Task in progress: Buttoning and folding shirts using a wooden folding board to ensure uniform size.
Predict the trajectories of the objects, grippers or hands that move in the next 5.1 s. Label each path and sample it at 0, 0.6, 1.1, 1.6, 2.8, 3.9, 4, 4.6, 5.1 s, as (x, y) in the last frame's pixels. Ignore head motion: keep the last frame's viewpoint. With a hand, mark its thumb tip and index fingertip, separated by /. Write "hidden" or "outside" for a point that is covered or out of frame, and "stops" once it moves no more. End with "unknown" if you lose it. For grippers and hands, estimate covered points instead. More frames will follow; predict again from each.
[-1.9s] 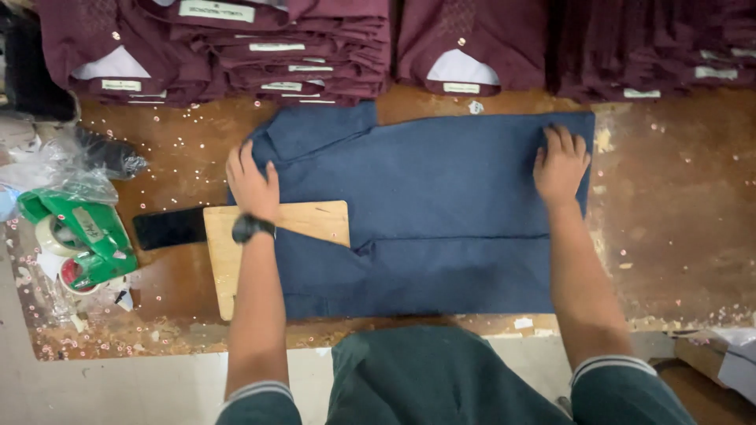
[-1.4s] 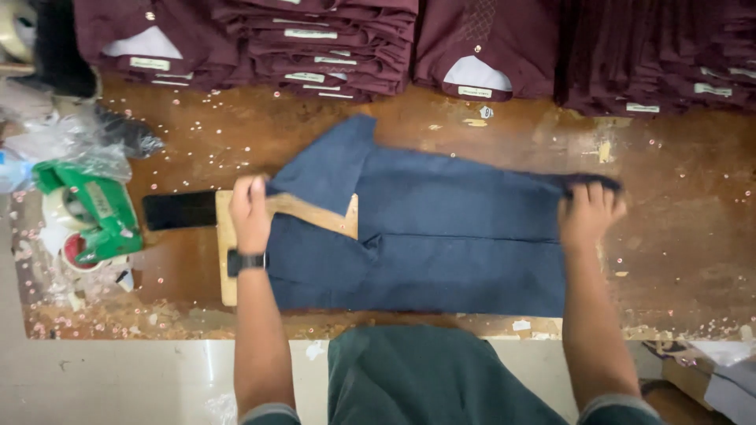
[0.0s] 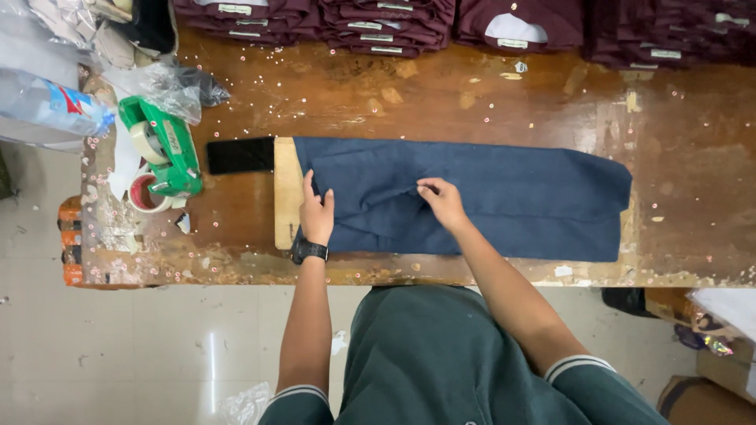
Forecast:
navy blue shirt: (461, 201) (460, 202) (466, 201) (466, 201) (466, 201) (466, 201) (466, 201) (460, 204) (414, 198)
left hand: (332, 192)/(312, 172) (429, 210)/(428, 192) (458, 206)/(452, 195) (595, 219)/(608, 203) (620, 221)/(620, 210) (639, 255)/(628, 221) (640, 265)/(631, 224) (630, 264)/(638, 231) (521, 247)/(510, 245)
right hand: (420, 189)/(419, 183) (447, 192)/(451, 176) (657, 178)/(666, 178) (656, 213)/(658, 207) (686, 222)/(695, 209) (630, 224)/(626, 207) (628, 222)/(626, 205) (620, 171)/(621, 151) (537, 165)/(528, 150)

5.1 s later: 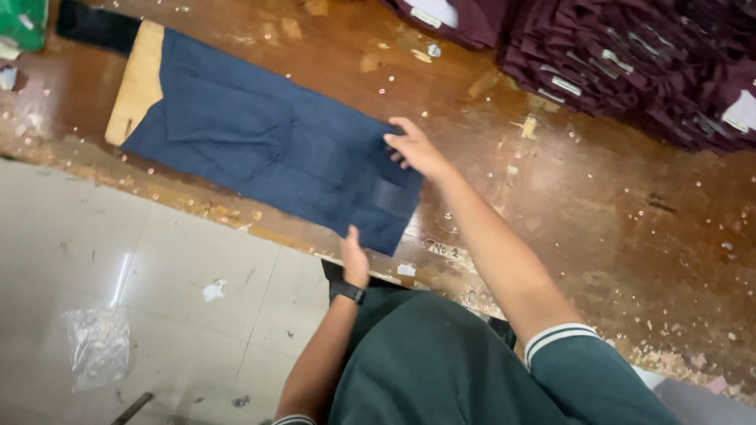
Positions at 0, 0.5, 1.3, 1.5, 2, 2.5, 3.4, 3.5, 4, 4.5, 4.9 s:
navy blue shirt: (278, 142) (274, 145) (177, 111) (175, 110) (173, 112) (205, 121) (222, 121) (217, 123) (212, 112) (262, 91) (261, 87)
wooden folding board: (137, 85) (137, 85) (137, 85) (137, 85) (128, 68) (269, 186) (279, 188) (272, 190) (301, 197) (408, 252) (417, 200)
left hand: (358, 225)/(357, 223) (338, 238)/(305, 223) (125, 136)/(156, 148) (119, 147)/(135, 147) (82, 132)/(87, 139) (193, 214)/(194, 201) (184, 192)/(185, 192) (160, 181)/(161, 179) (132, 100)/(114, 79) (231, 48)/(217, 14) (197, 99)/(182, 77)
right hand: (391, 142)/(393, 126) (405, 203)/(385, 189) (105, 81)/(115, 80) (93, 69)/(79, 56) (187, 48)/(200, 39) (295, 127)/(279, 119) (311, 132)/(314, 125) (311, 140)/(318, 132) (298, 210)/(294, 216) (378, 307)/(386, 303) (343, 187)/(358, 187)

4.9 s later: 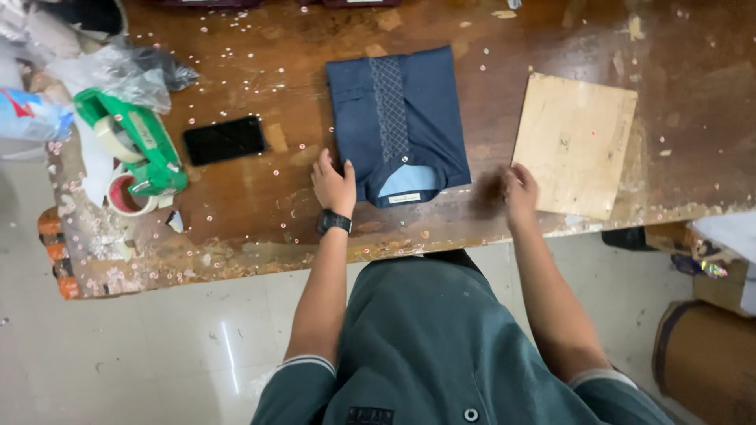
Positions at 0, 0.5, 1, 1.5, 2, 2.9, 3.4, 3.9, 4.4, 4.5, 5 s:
navy blue shirt: (398, 124) (403, 141) (467, 162) (467, 155) (487, 150) (479, 152) (473, 158) (472, 164) (472, 162) (475, 161) (506, 146)
left hand: (347, 163)/(328, 151) (364, 177)/(352, 175) (413, 183)/(399, 165) (425, 178)/(413, 153) (477, 198)/(479, 170) (483, 212)/(479, 200) (468, 198)/(466, 196) (463, 201)/(459, 199) (462, 197)/(460, 192) (465, 195)/(462, 189) (492, 181)/(491, 174)
right hand: (507, 175)/(514, 168) (449, 160)/(452, 153) (508, 192)/(540, 164) (486, 178)/(478, 171) (473, 169)/(467, 172) (471, 176)/(471, 176) (469, 177)/(473, 182) (467, 184)/(473, 190) (469, 184)/(475, 191) (472, 183)/(477, 191) (500, 168)/(505, 176)

